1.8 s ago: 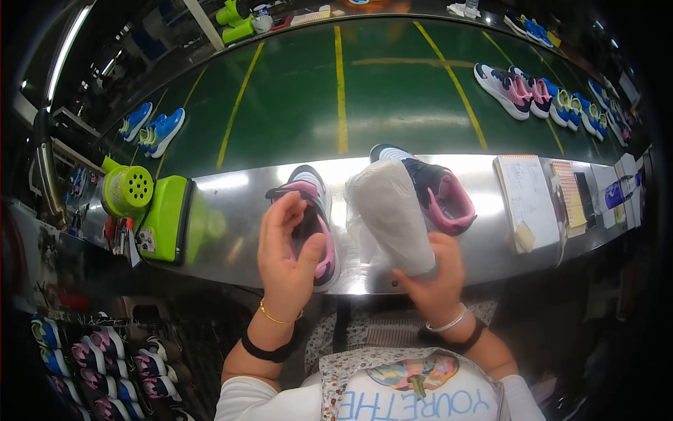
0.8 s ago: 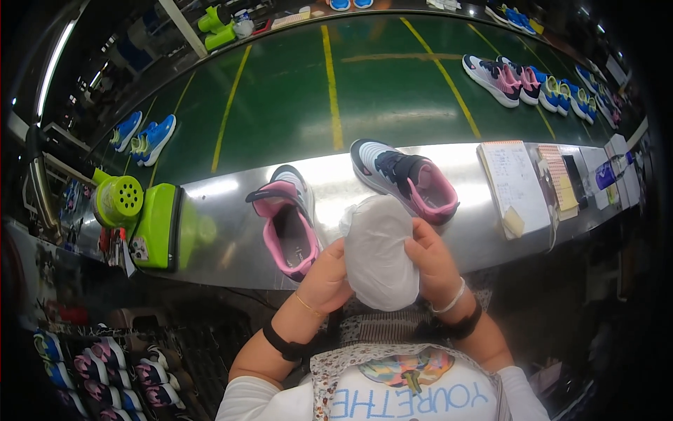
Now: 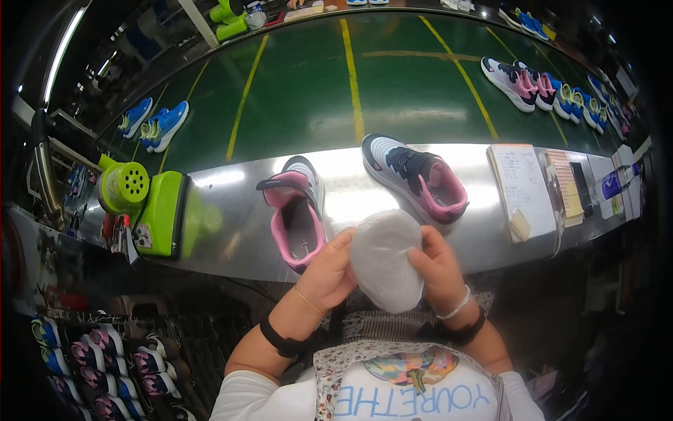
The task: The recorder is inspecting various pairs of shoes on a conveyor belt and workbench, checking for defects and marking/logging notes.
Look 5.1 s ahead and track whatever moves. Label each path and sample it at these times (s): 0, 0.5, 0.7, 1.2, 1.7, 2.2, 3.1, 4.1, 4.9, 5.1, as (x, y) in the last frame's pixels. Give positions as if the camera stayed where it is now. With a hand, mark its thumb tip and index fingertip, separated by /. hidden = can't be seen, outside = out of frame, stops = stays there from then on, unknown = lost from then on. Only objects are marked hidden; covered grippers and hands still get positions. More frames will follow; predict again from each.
white paper shoe stuffing: (387, 260) (394, 281) (396, 284) (367, 236) (393, 211) (359, 233) (324, 225) (312, 213) (307, 206) (301, 200)
navy and pink sneaker: (297, 213) (297, 213) (297, 213) (297, 213) (297, 213) (315, 208) (308, 212) (307, 209) stops
left hand: (355, 231)/(377, 230) (378, 250)/(384, 255) (377, 243)/(401, 243) (330, 215)/(355, 208) (274, 232)/(263, 209) (316, 236)/(294, 208) (323, 251)/(295, 217) (317, 237)/(290, 195) (302, 222)/(284, 198) (291, 219)/(282, 200)
right hand: (409, 251)/(403, 234) (418, 255)/(401, 241) (422, 243)/(393, 239) (435, 251)/(419, 206) (429, 233)/(404, 215) (381, 252)/(394, 194) (347, 240)/(352, 201) (329, 232)/(329, 195) (319, 228)/(336, 198) (298, 208)/(307, 155)

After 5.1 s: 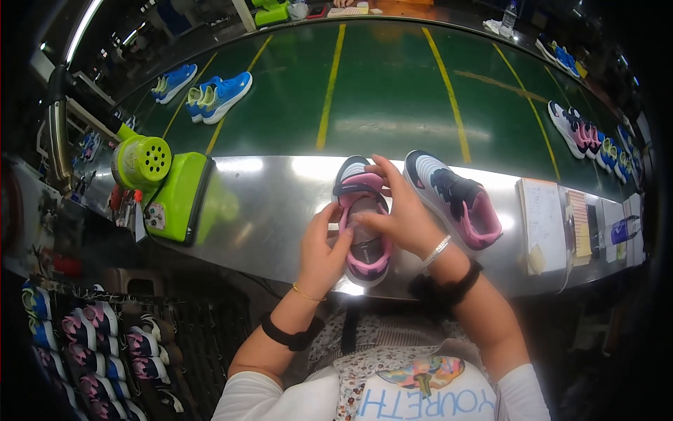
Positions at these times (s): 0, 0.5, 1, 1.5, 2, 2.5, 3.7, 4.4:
navy and pink sneaker: (363, 218) (362, 223) (360, 224) (368, 223) (365, 225) (354, 223) (356, 214) (196, 290)
navy and pink sneaker: (454, 198) (454, 198) (454, 198) (454, 198) (454, 198) (454, 198) (423, 200) (245, 227)
left hand: (348, 228)/(339, 205) (327, 223)/(334, 210) (339, 227)/(341, 213) (362, 229)/(371, 213) (372, 236)/(389, 218) (338, 200)/(338, 191) (383, 287)/(407, 247) (258, 295)/(229, 277)
right hand: (359, 218)/(375, 162) (382, 217)/(359, 215) (374, 218)/(355, 201) (404, 204)/(402, 206) (395, 200)/(400, 195) (366, 242)/(364, 219) (428, 274)/(436, 250) (416, 276)/(417, 235)

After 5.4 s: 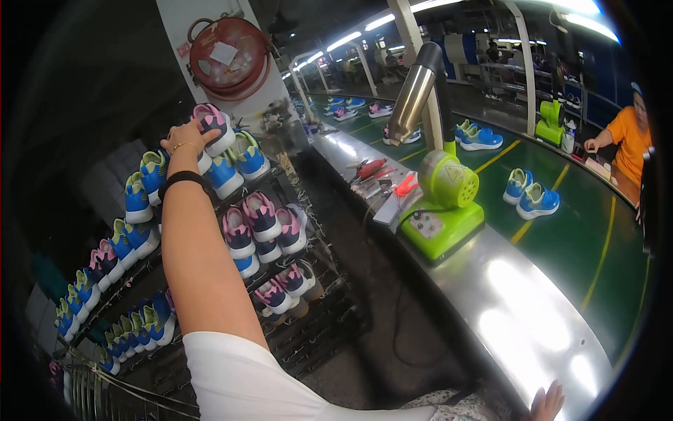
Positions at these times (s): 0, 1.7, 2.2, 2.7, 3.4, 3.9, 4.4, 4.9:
blue sneaker with lime lining: (518, 185) (531, 182) (580, 242) (581, 321) (595, 322) (589, 324) stops
blue sneaker with lime lining: (538, 201) (544, 208) (592, 262) (583, 355) (600, 347) (599, 349) (597, 350) (586, 361)
left hand: (219, 135)/(201, 126) (521, 225)/(521, 207) (576, 276)/(572, 258) (567, 366)/(576, 338) (542, 356)/(559, 325) (532, 365)/(550, 331) (534, 362)/(549, 329) (533, 359)/(546, 342)
right hand: (527, 417)/(541, 391) (545, 398)/(550, 390) (552, 391)/(558, 384) (572, 386)/(579, 372) (566, 386)/(589, 372) (556, 392)/(583, 377) (557, 390)/(582, 378) (563, 394)/(570, 380)

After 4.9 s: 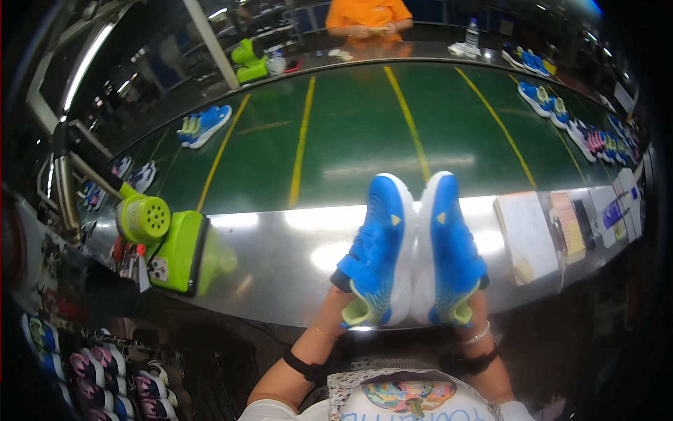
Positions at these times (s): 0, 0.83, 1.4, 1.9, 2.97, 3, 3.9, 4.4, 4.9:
blue sneaker with lime lining: (379, 250) (395, 262) (399, 264) (382, 262) (385, 260) (386, 260) (386, 251) (381, 263) (378, 263)
blue sneaker with lime lining: (449, 250) hidden hidden (449, 264) hidden hidden (437, 252) (440, 263) (444, 264)
left hand: (371, 297)/(373, 270) (378, 291)/(389, 274) (387, 301)/(393, 280) (378, 293)/(382, 269) (364, 276)/(382, 264) (363, 276)/(382, 264) (377, 299)/(379, 261) (362, 263)/(365, 251) (353, 262)/(363, 247)

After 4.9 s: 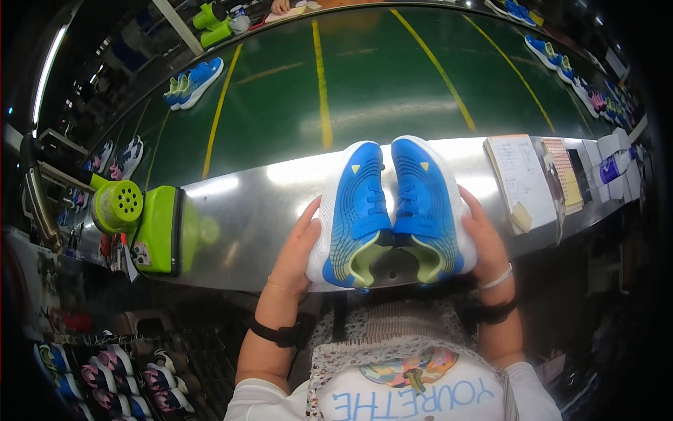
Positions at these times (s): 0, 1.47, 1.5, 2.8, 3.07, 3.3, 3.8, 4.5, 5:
blue sneaker with lime lining: (352, 216) (359, 210) (358, 211) (350, 220) (343, 216) (331, 210) (183, 212) (169, 231) (169, 231)
blue sneaker with lime lining: (428, 210) (427, 211) (427, 211) (411, 206) (410, 205) (396, 210) (230, 213) (215, 234) (215, 234)
left hand: (323, 219)/(334, 200) (321, 222)/(360, 208) (319, 225)/(359, 208) (327, 223)/(326, 205) (339, 236)/(335, 216) (380, 284)/(371, 253) (224, 271)/(209, 246) (306, 265)/(310, 261) (306, 257)/(300, 247)
right hand: (455, 219)/(447, 194) (456, 215)/(415, 217) (456, 216)/(415, 218) (439, 212)/(439, 201) (437, 225)/(431, 215) (418, 241)/(416, 226) (411, 237)/(408, 218) (442, 236)/(440, 226) (452, 231)/(452, 222)

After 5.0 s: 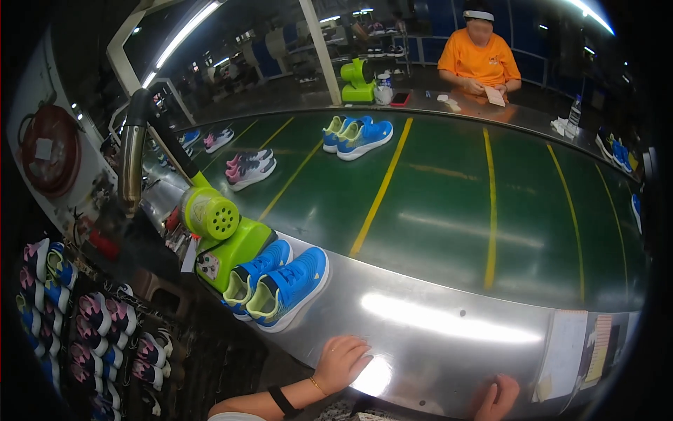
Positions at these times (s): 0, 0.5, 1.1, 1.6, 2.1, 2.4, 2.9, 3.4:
pair of blue sneakers: (357, 137) (357, 137) (357, 137) (357, 137) (357, 137) (357, 137) (382, 130) (420, 148)
left hand: (368, 359)/(368, 349) (367, 358)/(366, 349) (364, 357)/(361, 348) (366, 355)/(364, 343) (362, 199)/(364, 182) (348, 168)/(350, 148) (354, 163)/(346, 146) (375, 189)/(376, 181)
right hand: (495, 386)/(499, 378) (495, 386)/(497, 379) (494, 386)/(495, 380) (494, 385)/(494, 380) (491, 386)/(491, 383) (486, 395)/(486, 394) (482, 398)/(483, 401) (480, 393)/(482, 393)

